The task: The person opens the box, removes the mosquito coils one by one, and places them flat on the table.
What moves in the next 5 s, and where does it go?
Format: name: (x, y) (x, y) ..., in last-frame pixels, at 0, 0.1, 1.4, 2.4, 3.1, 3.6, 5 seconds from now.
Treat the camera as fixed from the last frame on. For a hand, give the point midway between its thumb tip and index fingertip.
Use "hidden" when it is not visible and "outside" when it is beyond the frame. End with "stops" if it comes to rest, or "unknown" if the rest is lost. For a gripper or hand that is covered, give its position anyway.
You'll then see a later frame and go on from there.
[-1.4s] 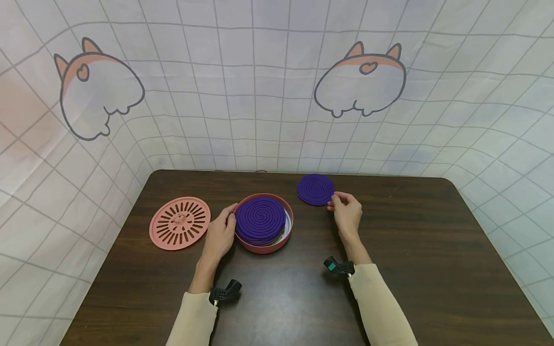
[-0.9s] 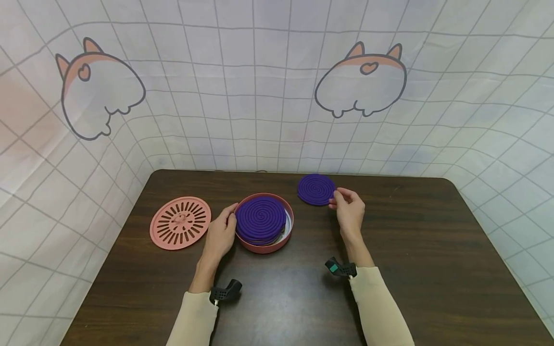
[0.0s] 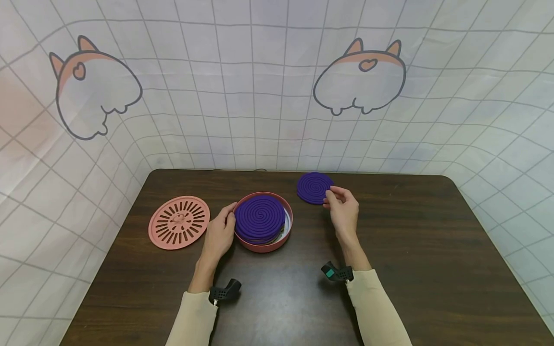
right hand: (326, 189) (325, 189) (317, 189) (312, 189) (303, 193) (294, 197) (283, 208)

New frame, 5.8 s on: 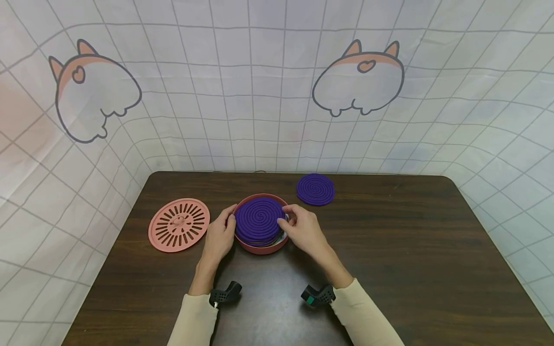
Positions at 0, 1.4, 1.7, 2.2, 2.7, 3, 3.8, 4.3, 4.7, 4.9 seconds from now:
right hand: (280, 214) (277, 214) (277, 213) (275, 215) (270, 220) (268, 220) (271, 218) (274, 215) stops

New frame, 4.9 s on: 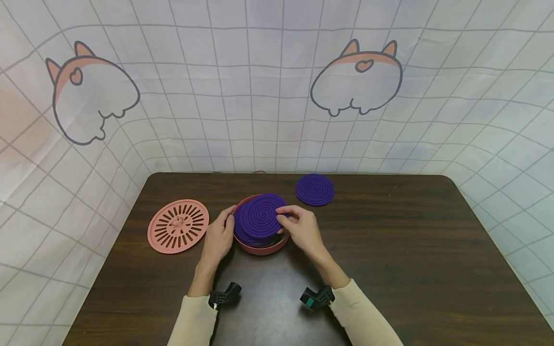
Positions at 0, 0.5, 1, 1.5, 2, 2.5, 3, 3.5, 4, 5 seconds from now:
purple spiral mosquito coil: (264, 215) (266, 213) (272, 209) (281, 202) (292, 196) (298, 193) (307, 190) (318, 186) (330, 184) (348, 185)
right hand: (276, 213) (279, 212) (284, 207) (293, 202) (303, 196) (308, 195) (316, 192) (327, 189) (336, 188) (352, 189)

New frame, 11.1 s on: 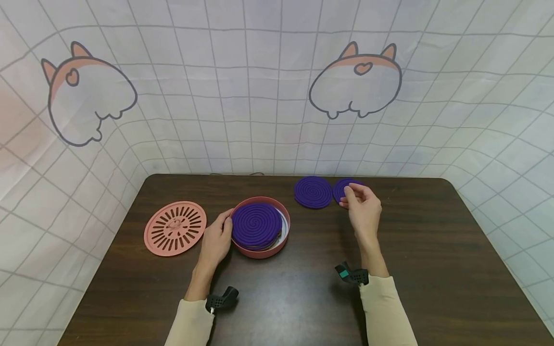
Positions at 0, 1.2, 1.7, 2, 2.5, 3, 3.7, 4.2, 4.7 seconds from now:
right hand: (343, 186) (331, 187) (319, 190) (313, 192) (304, 196) (296, 199) (282, 202) (276, 208) (273, 212)

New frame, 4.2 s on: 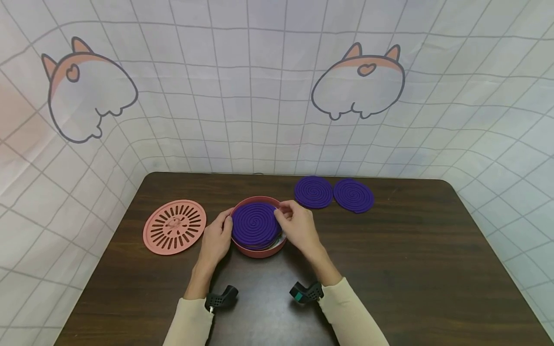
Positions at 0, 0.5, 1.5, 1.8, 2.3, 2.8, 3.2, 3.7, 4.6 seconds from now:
right hand: (276, 207) (274, 212) (271, 211) (271, 211) (270, 212) (266, 215) (263, 218) (263, 218) (267, 214)

